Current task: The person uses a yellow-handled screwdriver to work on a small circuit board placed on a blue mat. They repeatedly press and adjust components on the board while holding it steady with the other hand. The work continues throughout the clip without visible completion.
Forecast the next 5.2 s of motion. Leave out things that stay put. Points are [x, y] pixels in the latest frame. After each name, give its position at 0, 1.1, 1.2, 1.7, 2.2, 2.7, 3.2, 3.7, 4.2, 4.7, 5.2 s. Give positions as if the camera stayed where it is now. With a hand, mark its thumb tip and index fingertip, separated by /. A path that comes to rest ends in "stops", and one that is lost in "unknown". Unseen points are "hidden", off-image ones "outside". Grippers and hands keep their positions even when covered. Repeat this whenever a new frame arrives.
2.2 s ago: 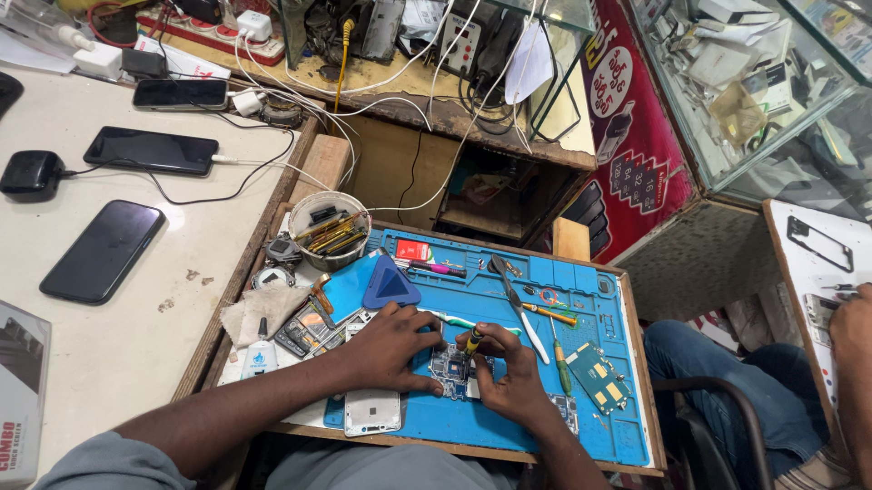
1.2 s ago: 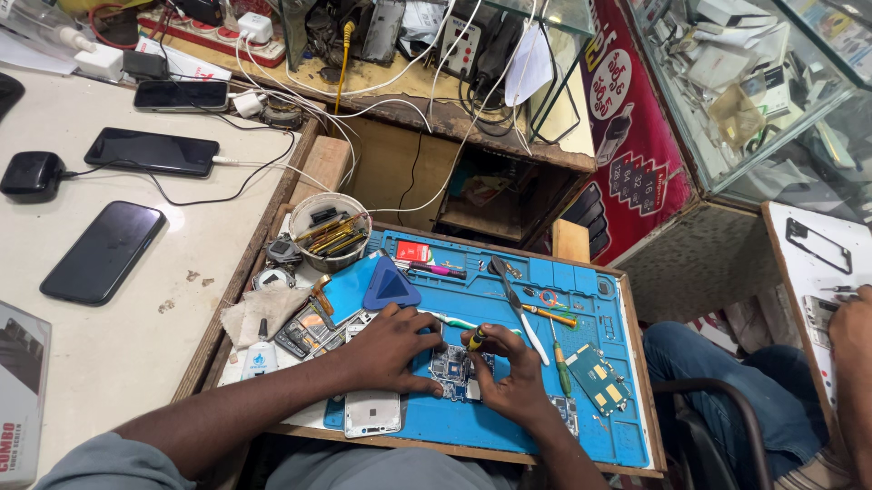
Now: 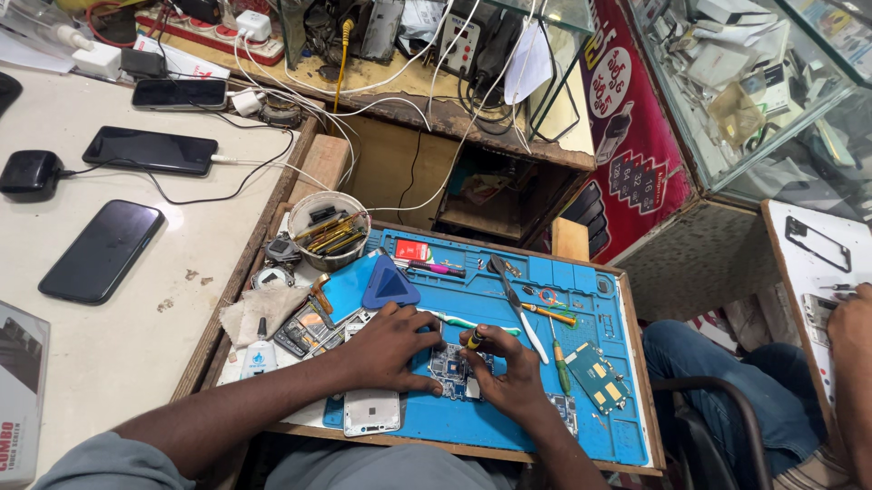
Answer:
yellow-handled screwdriver: [474, 342] [472, 338] [473, 338] [473, 337] [474, 335] [476, 332] [481, 329] [487, 331] [491, 324] [496, 328] [489, 332]
right hand: [464, 355]/[480, 325] [460, 359]/[478, 321] [463, 357]/[479, 319] [463, 357]/[477, 318] [466, 355]/[477, 314] [465, 358]/[480, 311] [477, 347]/[486, 309] [485, 344]/[496, 311] [491, 332]/[501, 303] [495, 338]/[510, 308] [483, 344]/[501, 313]

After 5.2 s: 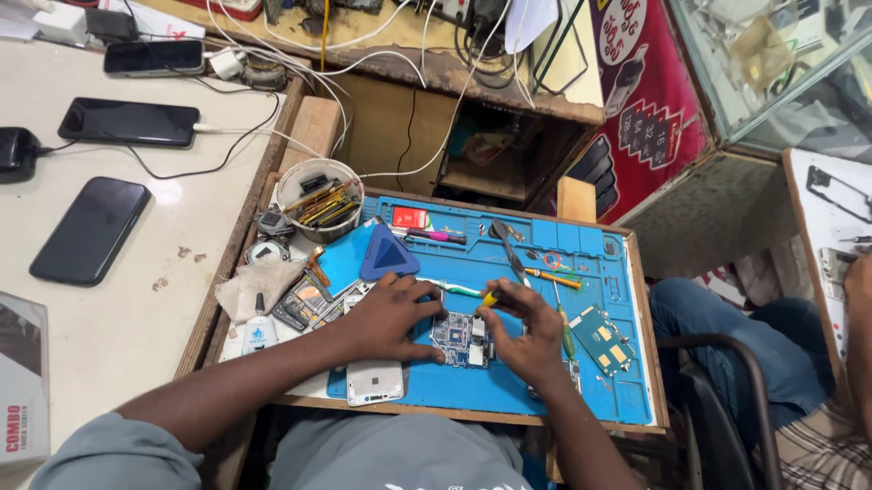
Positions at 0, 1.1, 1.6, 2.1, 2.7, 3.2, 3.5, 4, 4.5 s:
yellow-handled screwdriver: [489, 299] [483, 305] [473, 307] [476, 311] [471, 313] [474, 312] [472, 310] [476, 308] [481, 307]
right hand: [482, 311]/[500, 280] [476, 319]/[496, 289] [473, 321]/[487, 290] [468, 324]/[486, 297] [470, 327]/[481, 299] [472, 328]/[489, 300] [473, 327]/[496, 297] [468, 325]/[494, 296] [476, 320]/[503, 293]

